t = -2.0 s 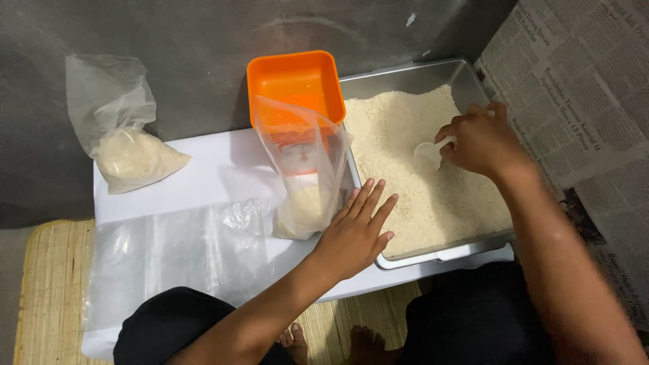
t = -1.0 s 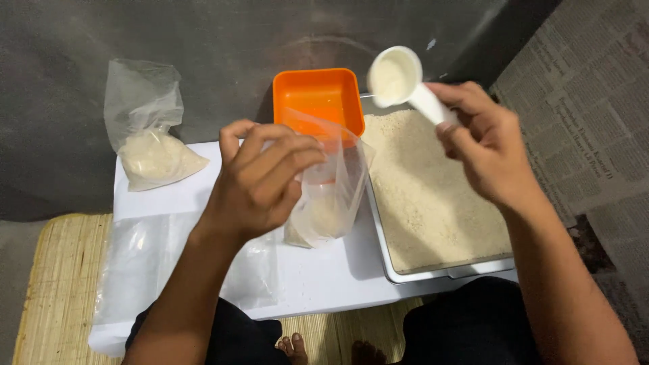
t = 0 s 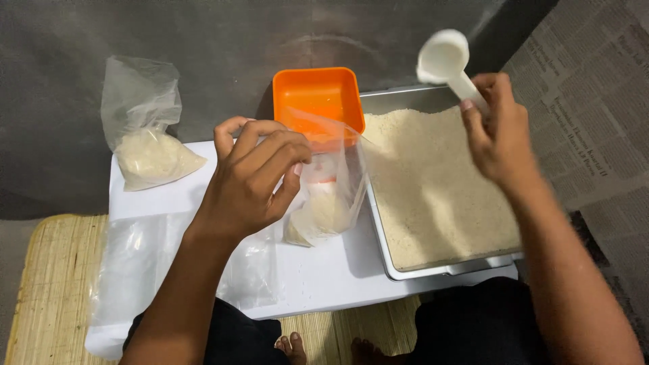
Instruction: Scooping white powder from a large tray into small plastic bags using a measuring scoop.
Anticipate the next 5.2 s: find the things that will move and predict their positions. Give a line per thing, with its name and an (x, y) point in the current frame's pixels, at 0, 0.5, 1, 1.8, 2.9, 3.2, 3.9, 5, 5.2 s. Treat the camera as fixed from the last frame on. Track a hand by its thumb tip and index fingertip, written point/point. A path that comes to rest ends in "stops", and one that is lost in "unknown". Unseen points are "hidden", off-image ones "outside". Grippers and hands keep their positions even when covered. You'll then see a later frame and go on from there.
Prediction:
white measuring scoop: (452, 71) (415, 207) (436, 160) (441, 94) (420, 75) (449, 106) (436, 135) (356, 118) (345, 119)
left hand: (293, 165)/(307, 161) (306, 168)/(319, 152) (303, 163)/(313, 149) (304, 166)/(316, 148) (359, 277)/(345, 287) (419, 272)/(429, 237) (411, 254)/(420, 225) (307, 175)/(318, 149) (306, 174)/(318, 151)
right hand: (465, 100)/(469, 86) (434, 202)/(432, 204) (456, 165)/(456, 164) (475, 113)/(461, 107) (462, 99)/(456, 83) (477, 129)/(468, 110) (458, 143)/(452, 145) (404, 148)/(392, 122) (398, 144)/(387, 127)

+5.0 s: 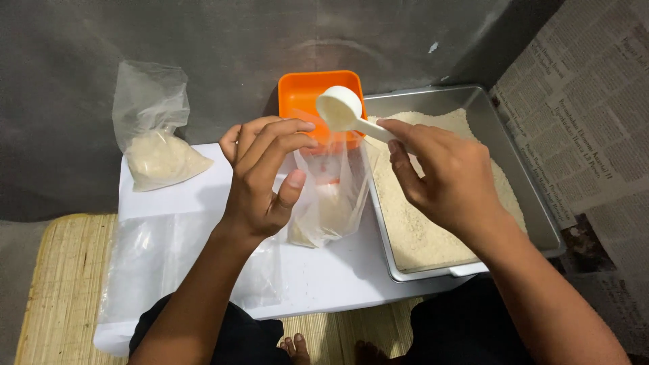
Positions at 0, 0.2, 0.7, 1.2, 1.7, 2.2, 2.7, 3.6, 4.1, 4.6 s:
white measuring scoop: (353, 118) (341, 118) (429, 109) (451, 161) (454, 173) (450, 112) (366, 121) (448, 92) (478, 178) (481, 143)
left hand: (303, 172)/(315, 147) (302, 171)/(315, 149) (433, 301)/(457, 285) (412, 264)/(420, 226) (411, 263)/(418, 226) (444, 285)/(433, 295) (311, 171)/(327, 158) (431, 308)/(457, 293) (424, 291)/(434, 238) (421, 292)/(429, 245)
right hand: (400, 147)/(387, 121) (393, 143)/(383, 127) (459, 126)/(461, 121) (486, 169)/(479, 165) (486, 174)/(481, 185) (490, 137)/(473, 118) (415, 154)/(399, 121) (468, 123)/(472, 109) (525, 201)/(503, 191) (504, 158)/(504, 164)

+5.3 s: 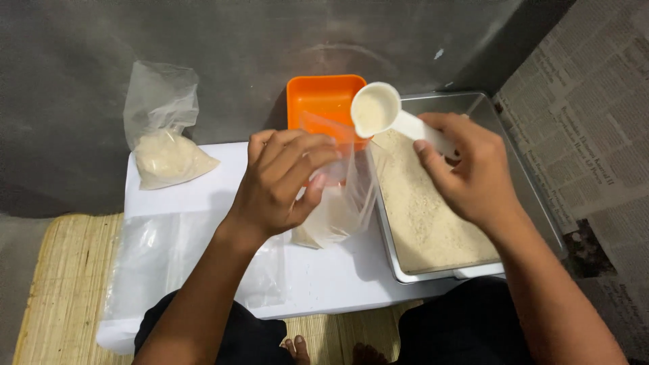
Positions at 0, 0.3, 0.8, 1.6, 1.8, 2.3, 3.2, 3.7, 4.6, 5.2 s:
white measuring scoop: (393, 118) (360, 131) (347, 133) (425, 182) stops
open, partly filled clear plastic bag: (339, 195) (339, 195) (339, 195) (333, 192) (335, 188) (325, 189) (323, 190) (325, 190) (323, 177) (320, 178)
left hand: (324, 177)/(342, 154) (316, 168)/(331, 143) (313, 167)/(326, 141) (315, 227)/(315, 194) (308, 216)/(311, 211) (284, 202)/(279, 195) (255, 182)/(260, 180) (314, 153)/(283, 164) (273, 142)/(256, 158) (286, 150)/(265, 156)
right hand: (416, 143)/(418, 123) (394, 154)/(392, 131) (402, 146)/(391, 140) (349, 202)/(350, 172) (353, 196)/(353, 188) (372, 208)/(371, 199) (383, 183)/(381, 172) (376, 131)/(373, 114) (380, 143)/(375, 120) (392, 178)/(366, 159)

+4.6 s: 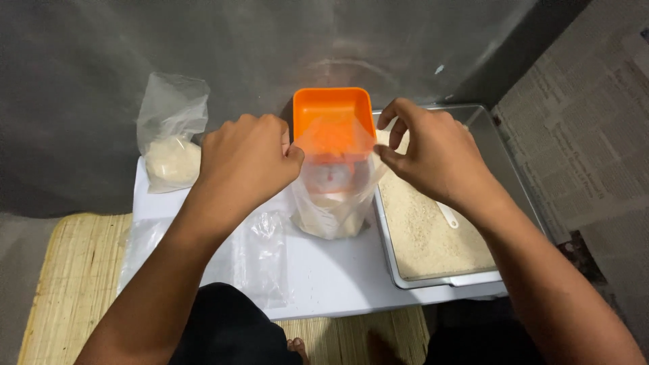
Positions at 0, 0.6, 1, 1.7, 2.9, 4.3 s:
white measuring scoop: (445, 211) (445, 211) (445, 211) hidden (444, 182) (490, 116)
left hand: (286, 149)/(270, 165) (298, 158)/(277, 163) (275, 156)/(263, 165) (305, 188)/(301, 160) (399, 278)/(411, 244) (409, 288)/(438, 265)
right hand: (390, 153)/(385, 130) (400, 187)/(375, 168) (389, 178)/(410, 175) (401, 173)/(383, 123) (440, 200)/(450, 197) (486, 137)/(490, 124)

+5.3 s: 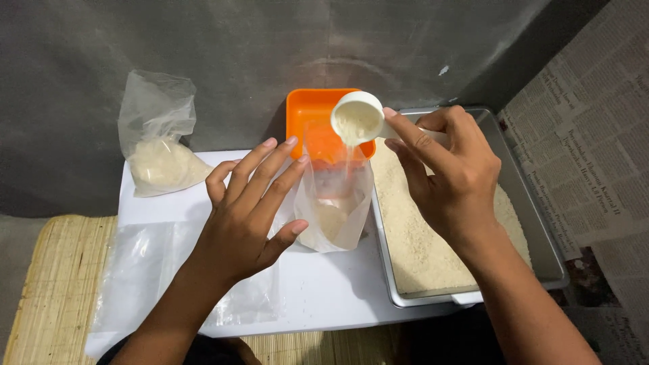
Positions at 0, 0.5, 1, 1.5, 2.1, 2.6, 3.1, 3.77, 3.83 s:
white measuring scoop: (374, 123) (371, 128) (366, 140) (432, 223) (397, 180) (462, 150) (451, 139) (402, 189) (404, 188)
left hand: (311, 220)/(304, 159) (309, 219)/(304, 162) (310, 230)/(310, 172) (384, 314)/(403, 278) (380, 296)/(408, 274) (382, 301)/(406, 279) (386, 319)/(402, 279) (377, 313)/(403, 280) (376, 311)/(404, 279)
right hand: (396, 136)/(388, 112) (393, 141)/(387, 121) (393, 146)/(385, 140) (454, 224)/(440, 218) (413, 187)/(412, 178) (472, 163)/(471, 155) (462, 156)/(460, 154) (412, 202)/(413, 203) (415, 202)/(413, 202)

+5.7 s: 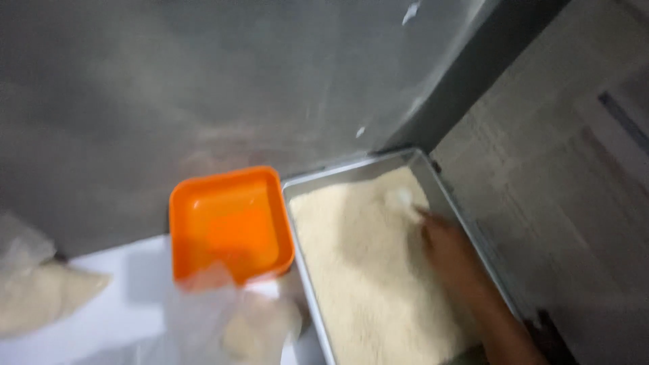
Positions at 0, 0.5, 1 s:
white measuring scoop: (408, 205) (395, 197) (391, 203)
right hand: (422, 231)/(416, 215) (408, 205)/(404, 195) (407, 225)/(400, 216)

